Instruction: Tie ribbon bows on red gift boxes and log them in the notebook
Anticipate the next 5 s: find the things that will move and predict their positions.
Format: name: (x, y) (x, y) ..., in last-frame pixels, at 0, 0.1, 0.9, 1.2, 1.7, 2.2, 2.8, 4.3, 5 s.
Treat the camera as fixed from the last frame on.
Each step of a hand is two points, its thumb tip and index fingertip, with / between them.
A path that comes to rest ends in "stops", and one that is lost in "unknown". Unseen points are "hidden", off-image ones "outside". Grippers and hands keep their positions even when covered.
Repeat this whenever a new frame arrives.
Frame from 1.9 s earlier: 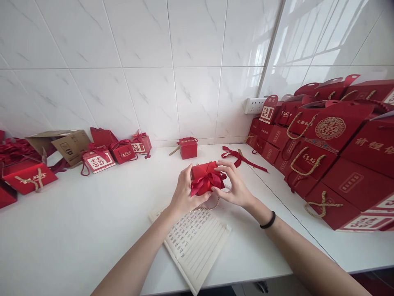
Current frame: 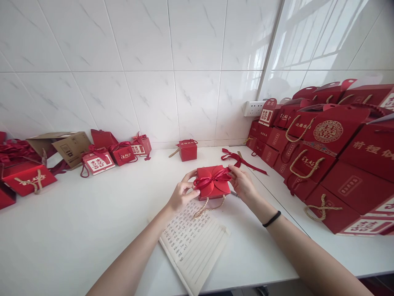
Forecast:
red gift box with ribbon bow: (212, 183) (212, 182) (207, 185) (205, 186) (205, 185) (205, 187) (202, 188) (201, 186) (201, 184)
left hand: (201, 190)/(203, 194) (200, 188)/(203, 191) (206, 188)/(202, 198) (207, 191)/(201, 201) (207, 194)/(202, 202) (203, 193)/(209, 199) (197, 184)/(199, 183) (197, 185)/(198, 186) (200, 182)/(198, 183)
right hand: (228, 164)/(228, 170) (229, 164)/(228, 169) (217, 179)/(223, 191) (214, 185)/(222, 196) (217, 182)/(222, 187) (206, 193)/(204, 195) (205, 202)/(201, 209) (208, 188)/(215, 197) (209, 193)/(223, 197)

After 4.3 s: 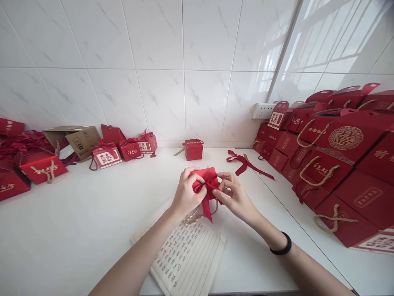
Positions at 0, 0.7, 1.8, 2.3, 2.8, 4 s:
left hand: (202, 185)/(203, 186) (205, 182)/(203, 183) (207, 190)/(209, 189) (207, 190)/(209, 189) (206, 186)/(200, 179) (196, 176)/(193, 190)
right hand: (214, 189)/(220, 198) (214, 194)/(228, 198) (220, 182)/(220, 183) (228, 179)/(222, 181) (223, 176)/(223, 183) (228, 172)/(228, 183)

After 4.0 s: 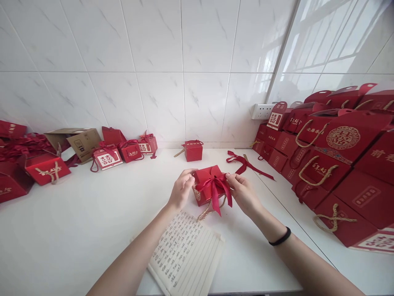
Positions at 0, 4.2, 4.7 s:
lined notebook: (182, 254) (182, 254) (199, 225)
left hand: (195, 177)/(192, 190) (111, 231)/(95, 236) (210, 194)/(201, 187)
right hand: (227, 172)/(227, 183) (219, 190)/(228, 191) (218, 187)/(225, 187)

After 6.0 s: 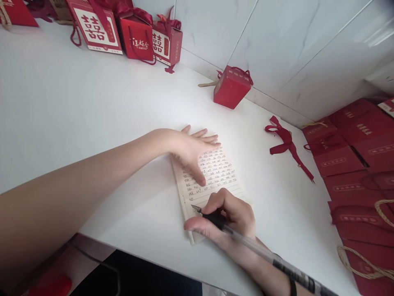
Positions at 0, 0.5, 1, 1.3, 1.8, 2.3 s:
clear pen with black ends: (259, 249) (256, 202) (250, 200) (256, 199) stops
right hand: (185, 220)/(211, 221) (204, 184)/(221, 204) (204, 185)/(220, 206) (209, 185)/(223, 206) (211, 187)/(227, 206) (213, 186)/(231, 203)

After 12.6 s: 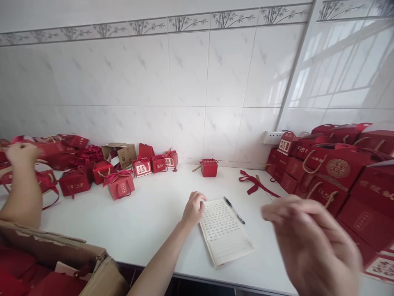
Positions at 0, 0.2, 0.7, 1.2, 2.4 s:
right hand: (293, 212)/(284, 211) (252, 208)/(253, 211) (245, 218)/(246, 224) (259, 232)/(262, 238) (273, 251)/(272, 258)

